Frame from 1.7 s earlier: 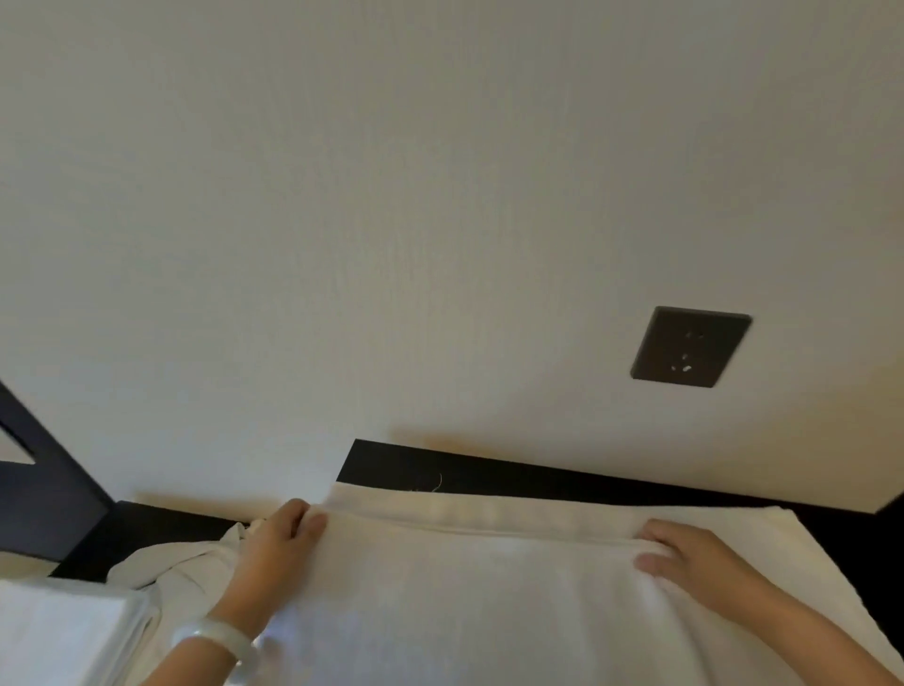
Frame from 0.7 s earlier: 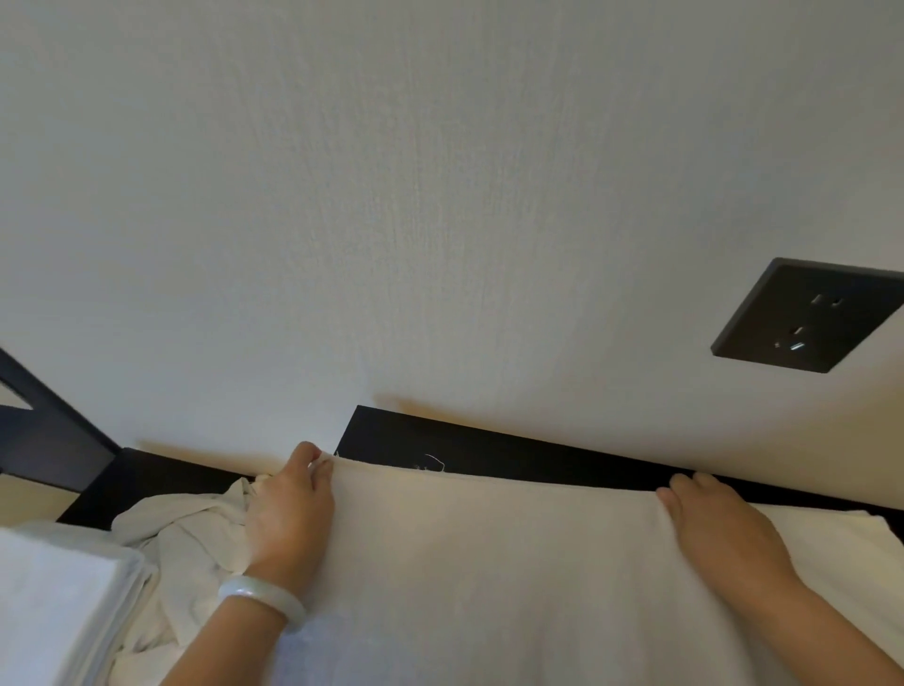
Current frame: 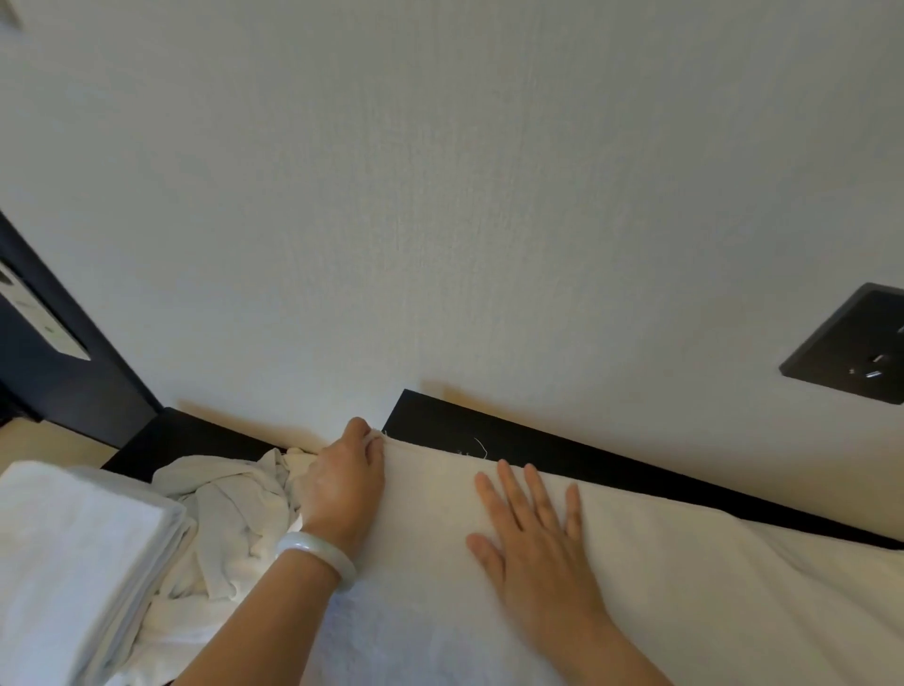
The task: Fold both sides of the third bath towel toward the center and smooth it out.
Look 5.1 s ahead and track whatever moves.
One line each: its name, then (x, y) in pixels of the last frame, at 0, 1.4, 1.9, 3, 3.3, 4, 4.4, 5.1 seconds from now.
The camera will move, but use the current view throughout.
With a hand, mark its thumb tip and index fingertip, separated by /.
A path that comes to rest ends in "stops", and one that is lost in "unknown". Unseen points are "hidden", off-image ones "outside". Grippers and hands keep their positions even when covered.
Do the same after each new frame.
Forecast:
white bath towel: (607, 594) (557, 639) outside outside outside outside outside (552, 663)
left hand: (373, 429)/(368, 437) (372, 597)/(359, 578) outside outside/(363, 613) outside/(366, 612) outside/(593, 657) outside/(550, 673) outside
right hand: (470, 535)/(480, 469) (384, 504)/(393, 448) (381, 506)/(389, 454) outside/(544, 652) outside outside outside outside

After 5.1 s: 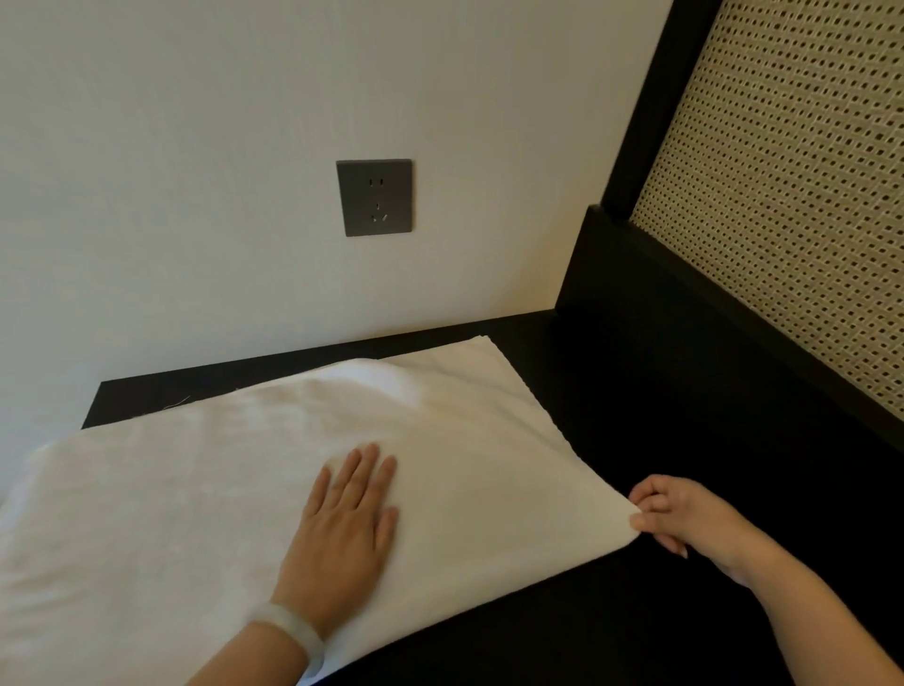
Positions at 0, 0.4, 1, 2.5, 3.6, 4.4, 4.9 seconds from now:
white bath towel: (311, 502) (305, 499) (305, 499) (306, 487) (338, 461) (321, 465) (310, 483)
left hand: (393, 506)/(388, 454) (389, 511)/(387, 455) (366, 454)/(363, 406) (386, 443)/(390, 410) (367, 362)/(359, 365) (379, 364)/(373, 350) (402, 442)/(385, 409)
right hand: (633, 524)/(629, 508) (489, 456)/(485, 412) (448, 430)/(442, 384) (466, 441)/(457, 416) (481, 339)/(491, 338) (527, 336)/(527, 343) (596, 522)/(595, 498)

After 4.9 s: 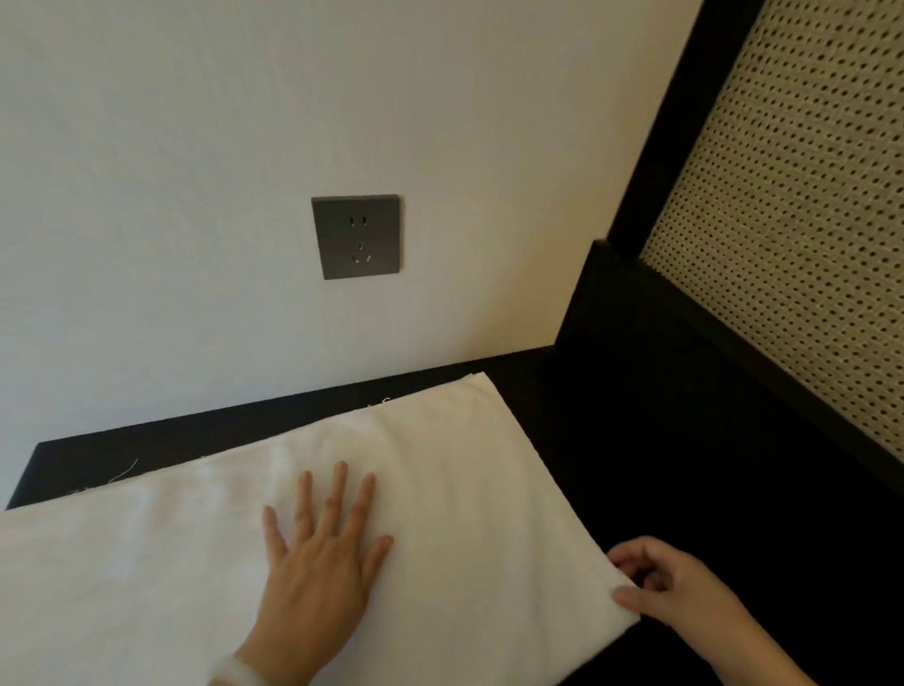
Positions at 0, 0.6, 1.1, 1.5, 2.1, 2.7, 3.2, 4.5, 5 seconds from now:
white bath towel: (282, 559) (295, 563) (301, 574) (301, 574) (301, 574) (301, 574) (301, 574) (301, 574) (305, 580)
left hand: (387, 530)/(369, 476) (415, 570)/(397, 534) (412, 573)/(398, 529) (306, 517)/(290, 481) (286, 515)/(281, 480) (230, 518)/(229, 464) (241, 514)/(242, 464) outside/(186, 630) outside/(252, 581)
right hand: (612, 612)/(610, 581) (633, 607)/(655, 593) (568, 516)/(596, 471) (470, 432)/(487, 395) (404, 461)/(391, 415) (415, 454)/(410, 408) (417, 452)/(414, 406) (539, 551)/(552, 490) (561, 505)/(581, 483)

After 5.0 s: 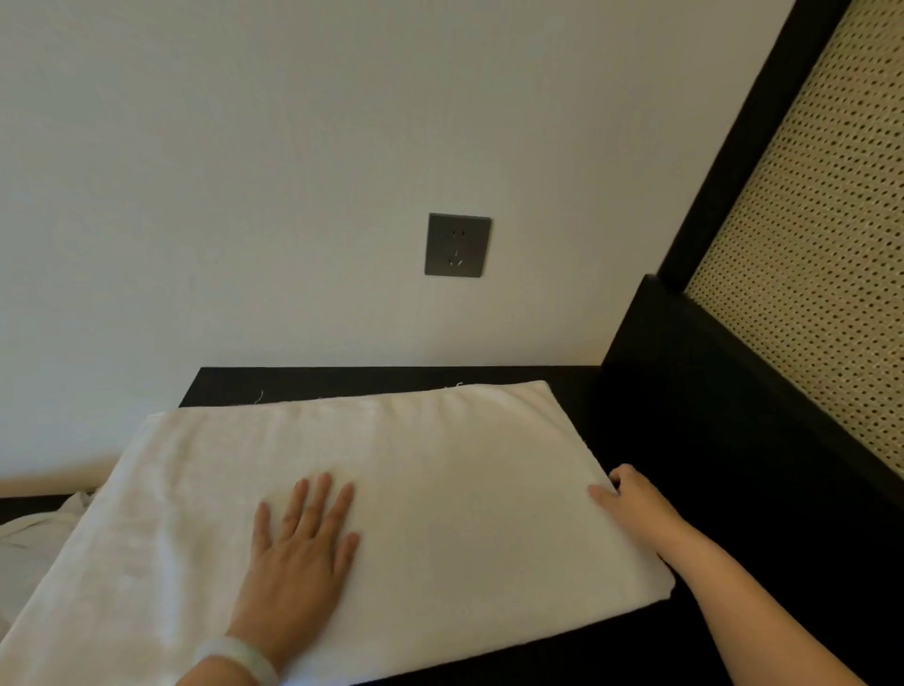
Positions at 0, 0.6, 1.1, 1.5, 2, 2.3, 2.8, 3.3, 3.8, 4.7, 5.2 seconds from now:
white bath towel: (360, 523) (347, 533) (299, 547) (330, 533) (368, 520) (375, 520) (373, 519) (369, 520) (368, 522) (367, 515) (363, 515)
left hand: (347, 535)/(345, 478) (349, 530)/(344, 473) (247, 512)/(229, 472) (304, 513)/(289, 462) (429, 496)/(430, 489) (464, 514)/(425, 513) (457, 515)/(446, 499) (447, 531)/(415, 515) (451, 571)/(416, 548) (445, 481)/(396, 474) (489, 530)/(485, 474)
right hand: (589, 488)/(610, 478) (504, 439)/(498, 445) (414, 452)/(413, 432) (451, 465)/(454, 428) (444, 428)/(414, 410) (426, 430)/(450, 413) (454, 402)/(461, 384) (410, 416)/(421, 386) (431, 418)/(430, 412) (443, 517)/(449, 469) (534, 526)/(535, 482)

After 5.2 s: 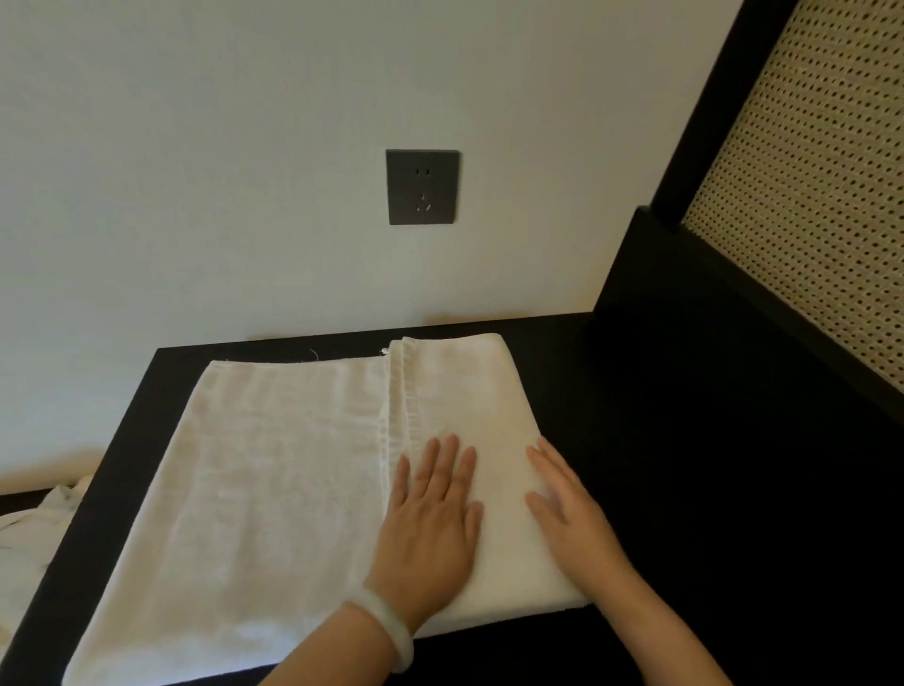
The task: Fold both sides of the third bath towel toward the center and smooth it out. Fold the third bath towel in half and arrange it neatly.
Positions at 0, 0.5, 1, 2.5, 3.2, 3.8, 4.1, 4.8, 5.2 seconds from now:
white bath towel: (339, 495) (337, 490) (340, 490) (356, 469) (356, 469) (359, 487) (407, 480) (427, 462) (339, 516)
left hand: (477, 498)/(469, 439) (476, 500)/(466, 441) (475, 500)/(463, 441) (434, 394)/(422, 355) (230, 465)/(202, 424) (149, 506)/(174, 505) (332, 390)/(334, 364) (434, 498)/(434, 436) (322, 471)/(329, 442)
right hand: (525, 488)/(524, 442) (561, 586)/(560, 556) (582, 552)/(570, 560) (449, 359)/(455, 332) (389, 432)/(406, 385) (393, 429)/(402, 389) (468, 389)/(460, 382) (465, 423)/(473, 385) (355, 439)/(341, 395)

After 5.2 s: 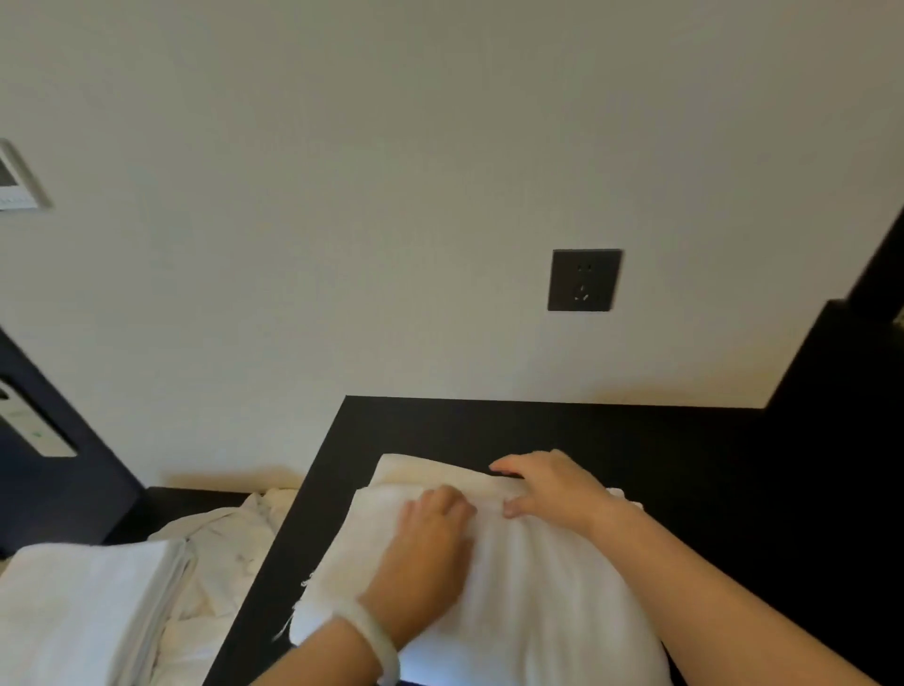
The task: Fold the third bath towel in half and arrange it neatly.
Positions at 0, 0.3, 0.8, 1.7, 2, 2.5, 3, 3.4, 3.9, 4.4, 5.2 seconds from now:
white bath towel: (480, 580) (485, 576) (501, 568) (496, 539) (494, 539) (487, 529) (478, 531) (477, 535) (483, 535) (483, 535) (495, 529)
left hand: (474, 531)/(480, 504) (414, 514)/(404, 488) (411, 459)/(400, 453) (383, 445)/(385, 457) (389, 447)/(384, 457) (535, 500)/(535, 457) (600, 561)/(603, 507) (592, 552)/(598, 503) (413, 482)/(411, 442) (493, 512)/(507, 468) (351, 581)/(329, 569)
right hand: (502, 507)/(490, 461) (576, 513)/(594, 507) (639, 506)/(643, 513) (605, 451)/(615, 466) (597, 439)/(607, 411) (651, 469)/(651, 461) (634, 532)/(641, 555) (622, 549)/(633, 514) (584, 540)/(594, 505) (562, 458)/(577, 436) (393, 482)/(380, 451)

